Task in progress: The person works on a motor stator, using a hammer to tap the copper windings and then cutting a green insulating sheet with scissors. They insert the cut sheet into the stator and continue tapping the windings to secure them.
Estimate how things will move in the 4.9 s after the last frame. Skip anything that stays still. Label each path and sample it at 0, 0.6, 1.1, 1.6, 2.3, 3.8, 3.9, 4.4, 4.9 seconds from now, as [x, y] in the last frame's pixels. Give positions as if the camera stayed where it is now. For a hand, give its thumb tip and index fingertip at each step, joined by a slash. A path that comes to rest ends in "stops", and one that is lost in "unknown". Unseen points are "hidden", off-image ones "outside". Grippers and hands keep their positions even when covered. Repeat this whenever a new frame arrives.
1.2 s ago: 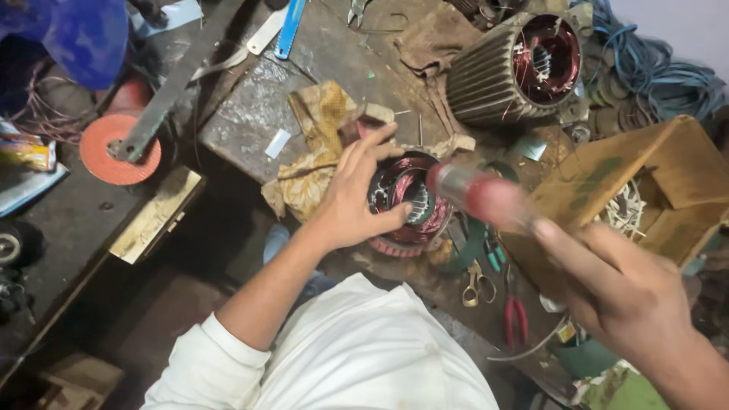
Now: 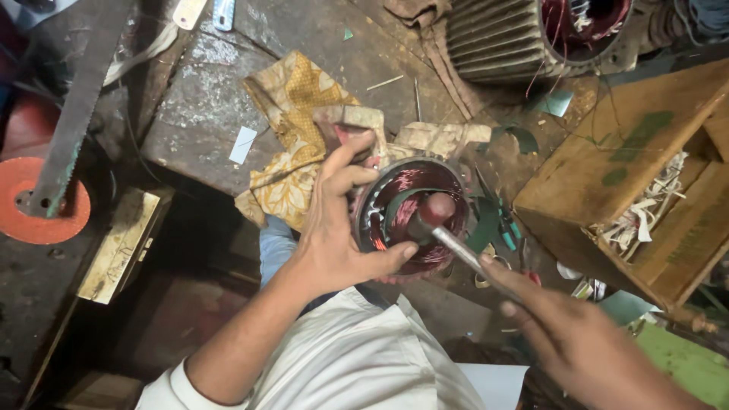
red-faced hammer with metal handle: [458, 247] [581, 224] [493, 224] [521, 273] [563, 234] [468, 235] [489, 243] [505, 265] [423, 280]
small red finned motor stator with copper windings: [411, 214] [410, 212] [409, 223] [406, 222] [409, 219] [409, 217] [412, 218] [425, 224] [423, 216]
left hand: [410, 250]/[368, 167] [409, 247]/[367, 170] [408, 241]/[368, 171] [407, 240]/[366, 173] [405, 236]/[366, 179] [400, 232]/[357, 168] [402, 231]/[361, 161] [384, 249]/[405, 211] [371, 253]/[409, 204]
right hand: [516, 304]/[502, 247] [605, 323]/[597, 274] [616, 312]/[556, 255] [575, 284]/[542, 282] [595, 284]/[574, 250] [524, 300]/[519, 246] [539, 315]/[540, 266] [492, 356]/[504, 308] [446, 380]/[456, 348]

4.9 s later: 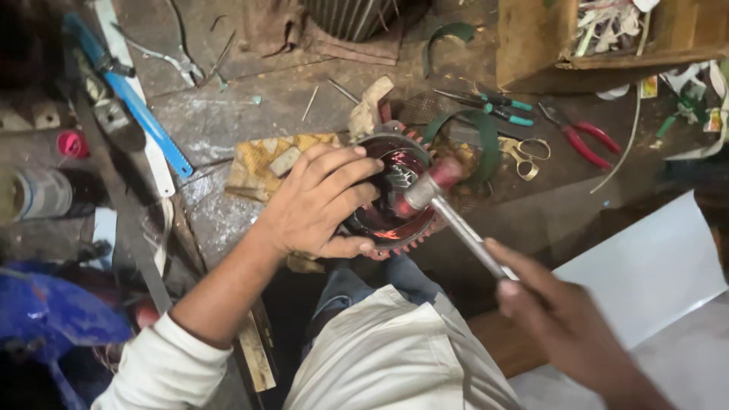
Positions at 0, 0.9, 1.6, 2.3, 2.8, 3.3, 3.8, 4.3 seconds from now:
red-faced hammer with metal handle: [453, 221] [619, 152] [425, 248] [435, 263] [605, 195] [529, 182] [388, 219] [414, 212]
left hand: [372, 246]/[369, 190] [367, 248]/[361, 203] [365, 254]/[362, 211] [361, 252]/[360, 204] [360, 245]/[357, 200] [372, 247]/[358, 180] [362, 217]/[354, 164] [371, 240]/[359, 167]
right hand: [528, 286]/[524, 252] [550, 286]/[556, 254] [506, 334]/[487, 279] [515, 327]/[517, 320] [528, 332]/[525, 293] [509, 288]/[520, 251] [455, 292]/[453, 251] [479, 289]/[474, 249]

